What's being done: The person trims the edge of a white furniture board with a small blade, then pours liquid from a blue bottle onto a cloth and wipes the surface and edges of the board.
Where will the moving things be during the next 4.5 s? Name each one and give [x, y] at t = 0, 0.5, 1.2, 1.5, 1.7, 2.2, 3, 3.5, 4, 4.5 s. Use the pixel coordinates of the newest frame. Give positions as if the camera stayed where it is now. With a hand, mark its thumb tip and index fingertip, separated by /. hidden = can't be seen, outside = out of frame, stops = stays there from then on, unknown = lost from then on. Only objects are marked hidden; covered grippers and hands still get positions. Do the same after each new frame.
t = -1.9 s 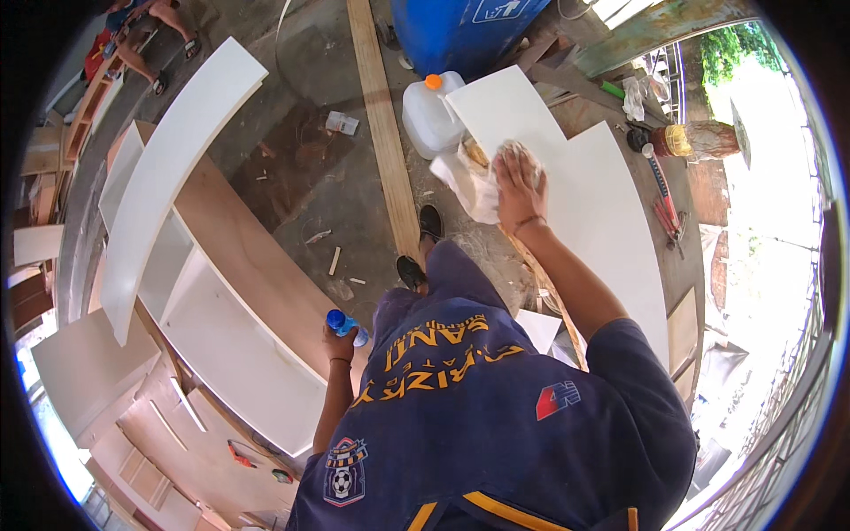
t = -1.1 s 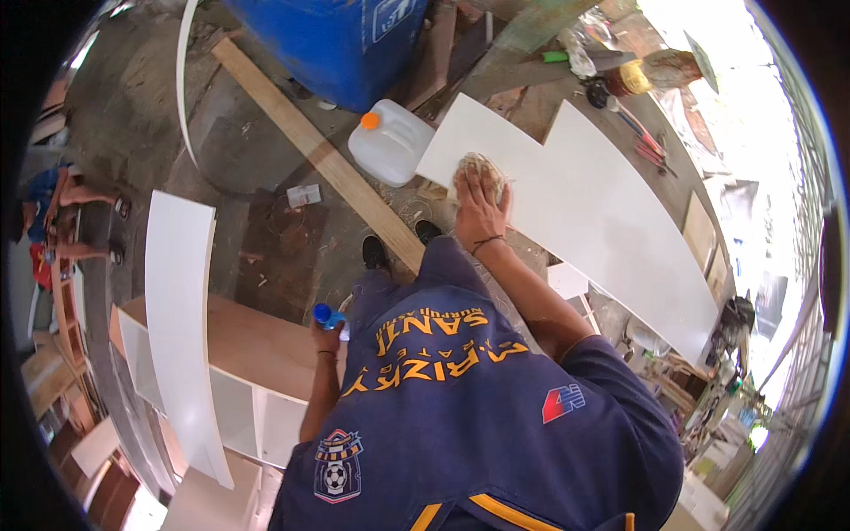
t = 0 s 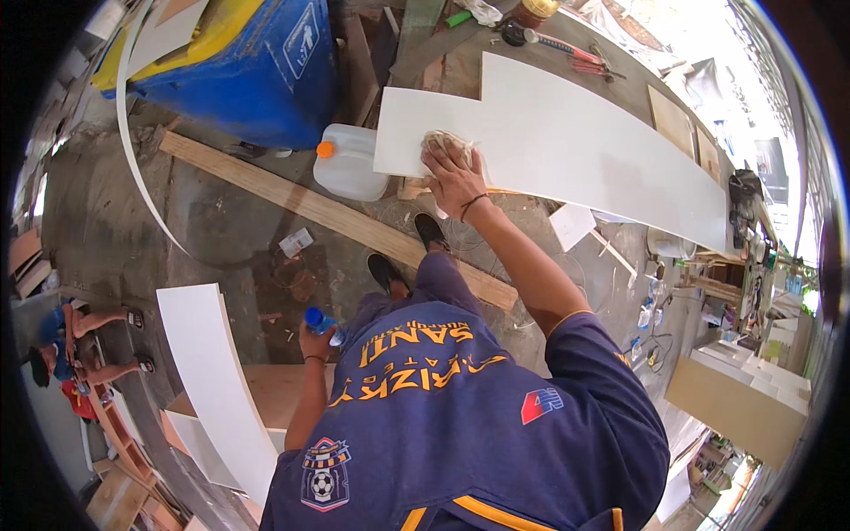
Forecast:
off-white cloth rag: [450, 151] [442, 188] [460, 185] [471, 167] [470, 167] [460, 173] [433, 198] [450, 193] [442, 173] [459, 188]
blue plastic bottle: [321, 323] [317, 335] [316, 323] [323, 322] [325, 327] [320, 326] [313, 328] [308, 317] [327, 311] [378, 326]
left hand: [333, 326]/[313, 313] [327, 336]/[308, 327] [328, 324]/[308, 312] [336, 327]/[314, 313] [336, 330]/[315, 317] [331, 331]/[310, 318] [322, 326]/[302, 317] [320, 318]/[299, 309] [338, 312]/[317, 305] [389, 322]/[365, 322]
right hand: [442, 171]/[442, 144] [474, 173]/[476, 149] [465, 180]/[460, 158] [466, 168]/[461, 145] [473, 161]/[464, 138] [465, 172]/[459, 148] [465, 203]/[450, 175] [489, 197]/[493, 172] [435, 166]/[432, 150] [463, 159]/[461, 155]

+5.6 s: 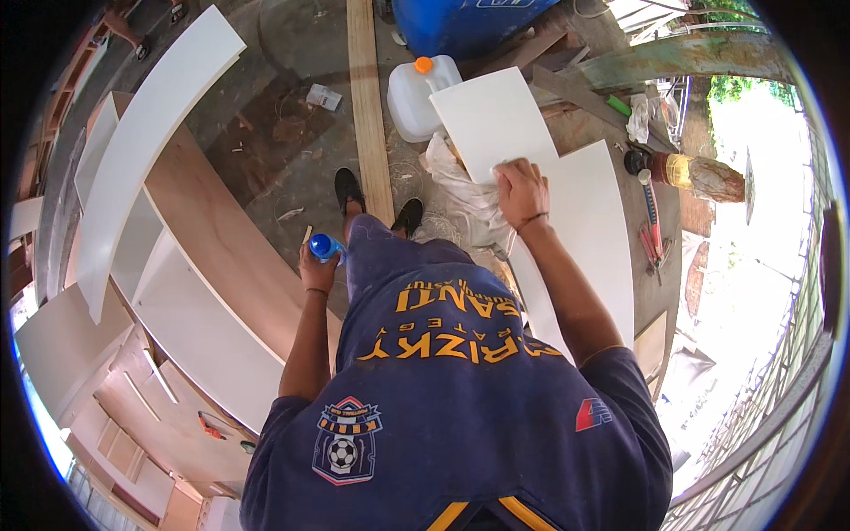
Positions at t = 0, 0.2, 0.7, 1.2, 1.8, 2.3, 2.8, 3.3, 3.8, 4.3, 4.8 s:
off-white cloth rag: [471, 194] [470, 189] [471, 193] [451, 176] [450, 178] [446, 177] [471, 189] [451, 172] [519, 192] [631, 216] [631, 212]
blue plastic bottle: [325, 248] [326, 249] [317, 260] [315, 255] [326, 260] [321, 257] [322, 241] [326, 234] [368, 178] [472, 167] [546, 146]
left hand: [338, 252]/[318, 241] [337, 254]/[318, 242] [328, 262]/[308, 253] [328, 259]/[309, 250] [338, 263]/[318, 251] [332, 262]/[312, 248] [333, 248]/[312, 233] [334, 245]/[316, 226] [375, 192]/[366, 154] [474, 190]/[476, 134] [550, 157]/[556, 113]
right hand: [502, 174]/[497, 169] [500, 173]/[496, 169] [502, 164]/[500, 159] [467, 170]/[466, 165] [451, 145]/[450, 139] [467, 177]/[464, 170] [498, 179]/[495, 172] [459, 139]/[457, 132] [557, 155]/[549, 150] [676, 234]/[676, 230] [566, 259]/[564, 254]

